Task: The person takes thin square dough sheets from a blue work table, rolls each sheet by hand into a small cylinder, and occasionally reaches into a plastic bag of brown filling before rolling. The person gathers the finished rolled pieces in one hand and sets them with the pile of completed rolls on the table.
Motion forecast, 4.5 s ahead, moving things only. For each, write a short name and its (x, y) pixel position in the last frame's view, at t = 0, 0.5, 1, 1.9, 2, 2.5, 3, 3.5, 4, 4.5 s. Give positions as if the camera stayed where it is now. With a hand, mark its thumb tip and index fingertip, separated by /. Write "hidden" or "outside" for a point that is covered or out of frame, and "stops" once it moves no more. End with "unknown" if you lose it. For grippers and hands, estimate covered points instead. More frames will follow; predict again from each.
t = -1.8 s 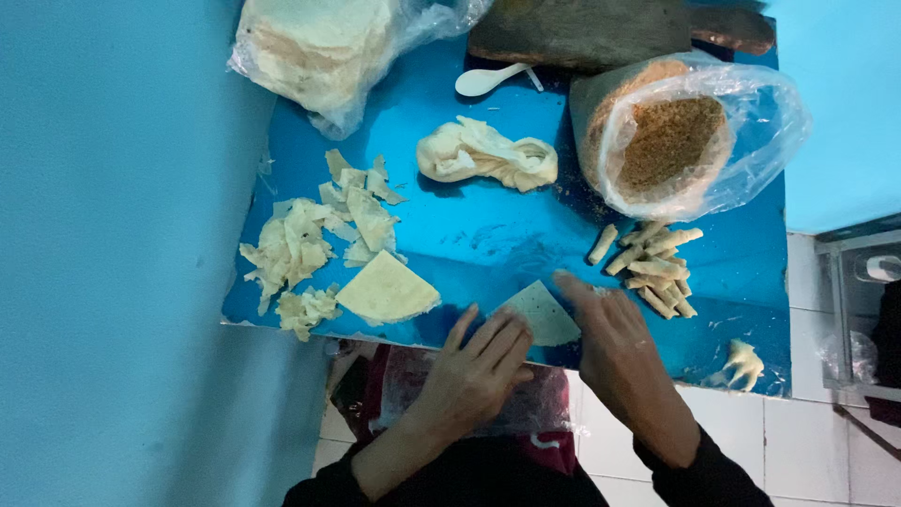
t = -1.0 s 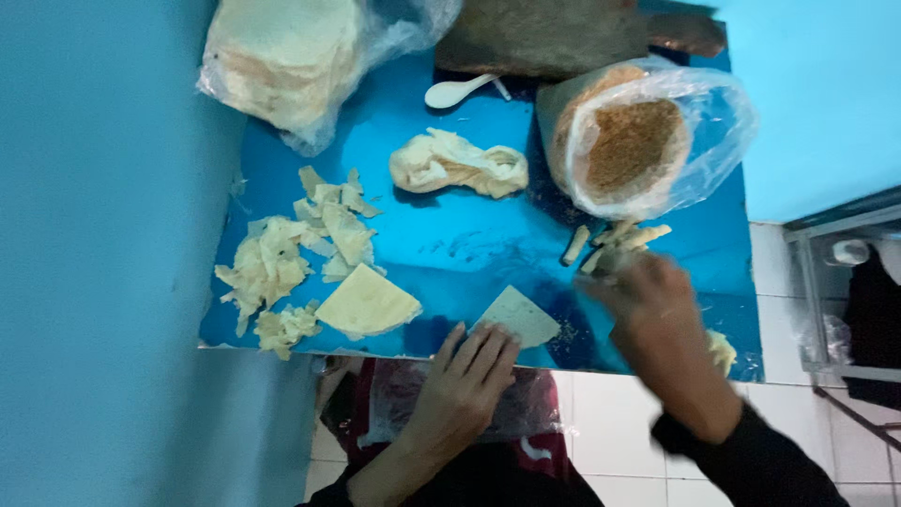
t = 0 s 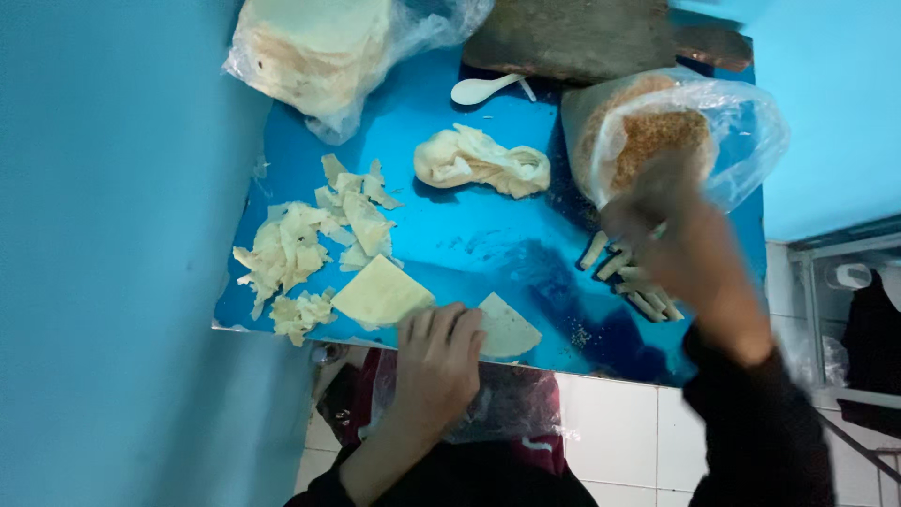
thin speckled dough sheet: (503, 328) (483, 325) (487, 331) (481, 326) (480, 320) (481, 314) (484, 317) (487, 322) (533, 291) hidden
left hand: (479, 337)/(476, 314) (464, 342)/(448, 338) (476, 345)/(467, 341) (479, 344)/(488, 327) (477, 344)/(484, 331) (482, 343)/(484, 325) (478, 341)/(481, 317) (496, 366)/(480, 323) (423, 308)/(405, 270) (357, 341)/(344, 313)
right hand: (617, 214)/(647, 184) (510, 346)/(499, 327) (543, 350)/(532, 313) (514, 360)/(504, 304) (504, 338)/(488, 286) (515, 335)/(505, 296) (512, 331)/(499, 288) (518, 356)/(509, 314) (540, 294)/(548, 254) (391, 307)/(382, 261)

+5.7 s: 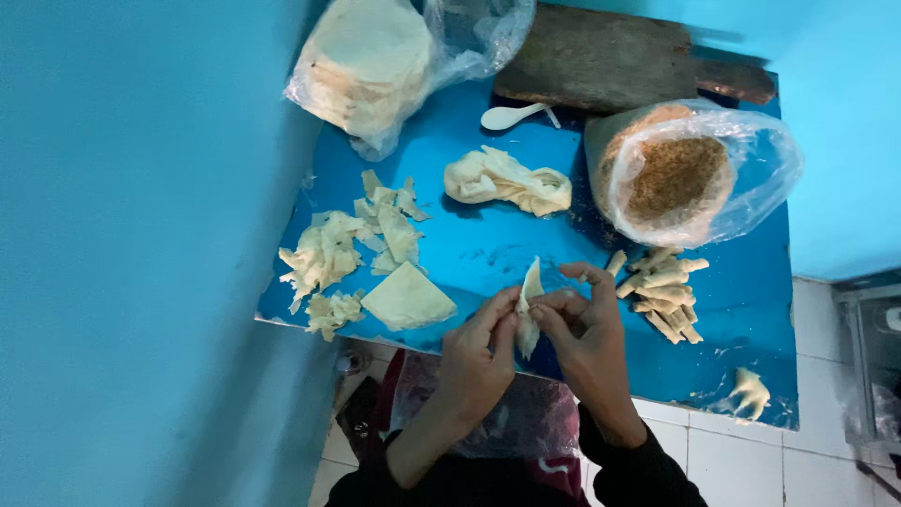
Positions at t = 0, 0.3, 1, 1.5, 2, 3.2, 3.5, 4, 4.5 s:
thin pale dough sheet: (529, 306) (531, 306) (531, 311) (560, 333) (556, 322) (534, 335) stops
thin translucent dough sheet: hidden hidden hidden (429, 303) (414, 293) stops
left hand: (515, 314)/(517, 285) (523, 323)/(520, 293) (517, 326)/(517, 302) (414, 292)/(420, 288) (520, 315)/(520, 290) (516, 386)/(534, 363) stops
right hand: (539, 309)/(564, 272) (544, 319)/(567, 283) (544, 322)/(562, 287) (577, 322)/(583, 292) (572, 316)/(588, 272) (577, 336)/(527, 300) (573, 310)/(530, 283) (588, 334)/(546, 332) (604, 348)/(564, 328)

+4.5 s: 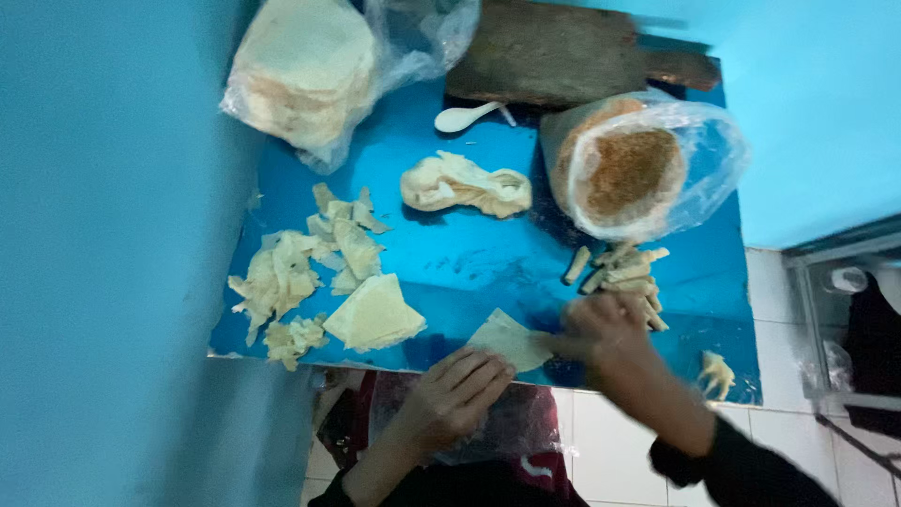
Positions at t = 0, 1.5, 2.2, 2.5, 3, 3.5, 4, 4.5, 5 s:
thin pale dough sheet: (508, 342) (499, 344) (505, 343) (506, 340) (498, 328) (503, 328) (502, 339) (500, 330) (552, 301)
left hand: (488, 392)/(506, 369) (470, 354)/(461, 356) (491, 386)/(498, 361) (488, 375)/(494, 355) (489, 365)/(490, 346) (497, 333)/(489, 325) (492, 359)/(493, 345) (514, 362)/(495, 302) (368, 289)/(359, 285)
right hand: (576, 346)/(536, 330) (531, 354)/(527, 326) (541, 364)/(539, 321) (533, 390)/(524, 328) (510, 343)/(503, 296) (514, 339)/(504, 285) (525, 357)/(516, 311) (528, 360)/(506, 311) (560, 305)/(572, 261)

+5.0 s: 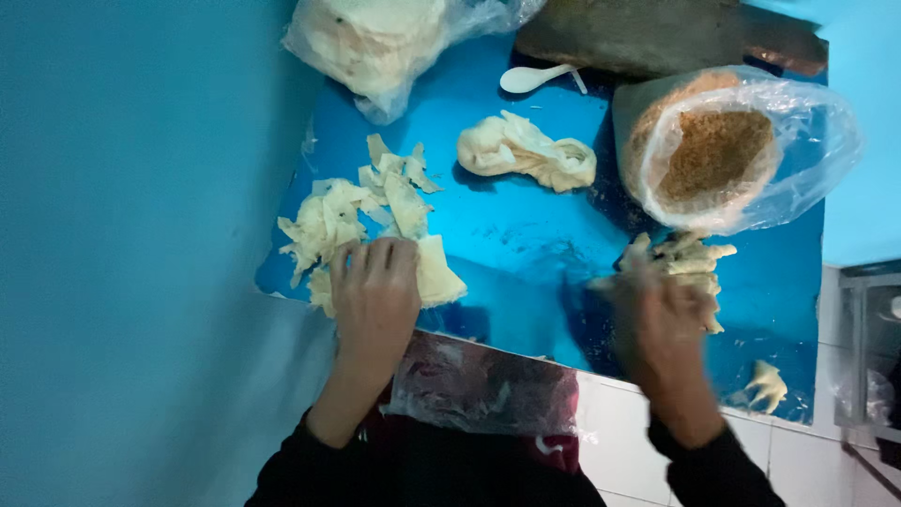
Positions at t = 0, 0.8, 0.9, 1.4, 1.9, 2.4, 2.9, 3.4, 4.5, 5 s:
thin pale dough sheet: (605, 284) (645, 298) stops
thin translucent dough sheet: (434, 270) (468, 263) (496, 254) (563, 303) (557, 311) (594, 364) (565, 334) (552, 320) (557, 301) (557, 301)
left hand: (412, 248)/(405, 243) (434, 280)/(414, 243) (457, 282)/(450, 261) (545, 315)/(552, 292) (541, 307)/(548, 301) (504, 314)/(499, 262) (539, 319)/(567, 339) (536, 315)/(549, 327) (528, 358)/(541, 327) (529, 364)/(539, 328)
right hand: (608, 291)/(633, 246) (491, 250)/(498, 202) (522, 257)/(532, 205) (570, 307)/(600, 246) (564, 324)/(601, 255) (622, 361)/(642, 308) (588, 349)/(624, 287) (578, 337)/(606, 277) (712, 385)/(677, 348) (600, 309)/(589, 268)

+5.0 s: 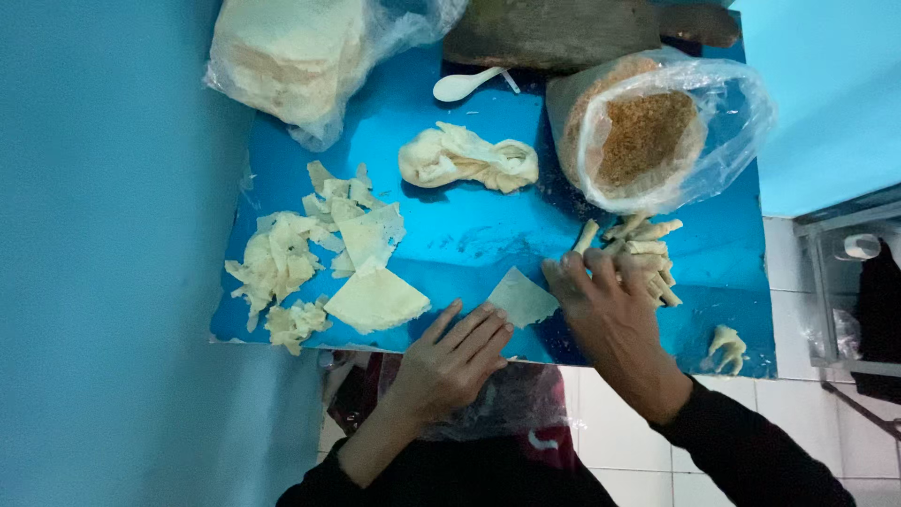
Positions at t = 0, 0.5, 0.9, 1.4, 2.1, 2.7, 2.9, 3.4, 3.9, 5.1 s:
thin translucent dough sheet: (521, 299) (521, 299) (521, 299) (521, 299) (521, 298) (519, 296) (517, 287) (516, 284) (518, 280) (596, 219)
left hand: (503, 366)/(507, 329) (502, 362)/(507, 329) (492, 349)/(498, 324) (489, 313)/(475, 307) (494, 312)/(485, 309) (496, 332)/(511, 305) (499, 317)/(508, 291) (503, 320)/(506, 306) (498, 306)/(505, 282) (353, 299)/(345, 271)
right hand: (563, 301)/(546, 262) (669, 174)/(650, 142) (604, 140)/(622, 109) (546, 265)/(560, 233) (557, 305)/(560, 271) (547, 323)/(540, 277) (530, 319)/(518, 261) (530, 311)/(526, 272) (532, 292)/(527, 253) (445, 326)/(436, 284)

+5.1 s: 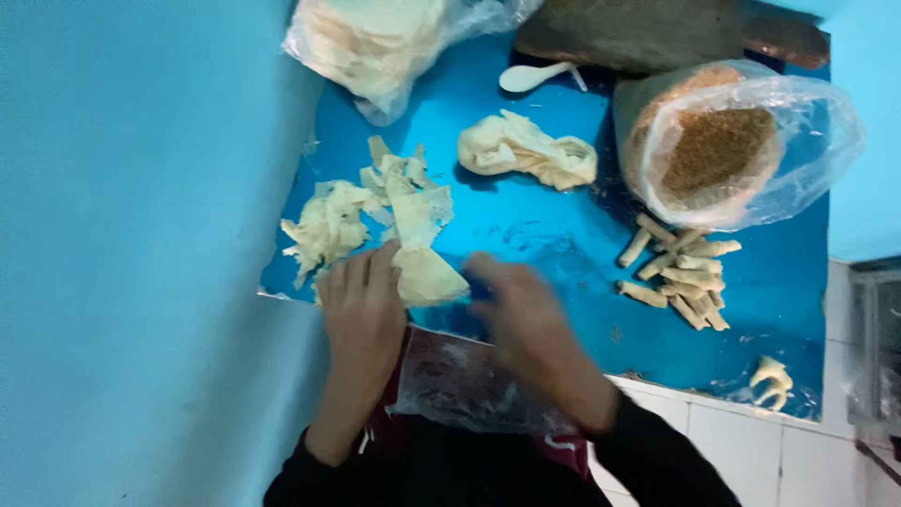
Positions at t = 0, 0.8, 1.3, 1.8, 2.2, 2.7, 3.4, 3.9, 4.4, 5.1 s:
thin square dough sheet: hidden (412, 266) (434, 256) (503, 270) (519, 282) (532, 300) (544, 282) (564, 302) (555, 309) (555, 309)
thin pale dough layer: hidden hidden hidden hidden hidden (504, 293) (431, 261) stops
left hand: (395, 273)/(393, 244) (419, 310)/(427, 289) (426, 324)/(429, 290) (503, 291)/(508, 285) (521, 307)/(527, 292) (497, 289)/(506, 293) (510, 313)/(508, 293) (550, 344)/(552, 312) (537, 365)/(549, 334) (530, 363)/(542, 336)
right hand: (481, 313)/(479, 269) (442, 300)/(440, 248) (453, 243)/(454, 205) (530, 305)/(544, 258) (539, 308)/(573, 262) (559, 292)/(579, 260) (563, 320)/(576, 270) (634, 336)/(619, 294) (780, 451)/(740, 383) (592, 306)/(565, 266)

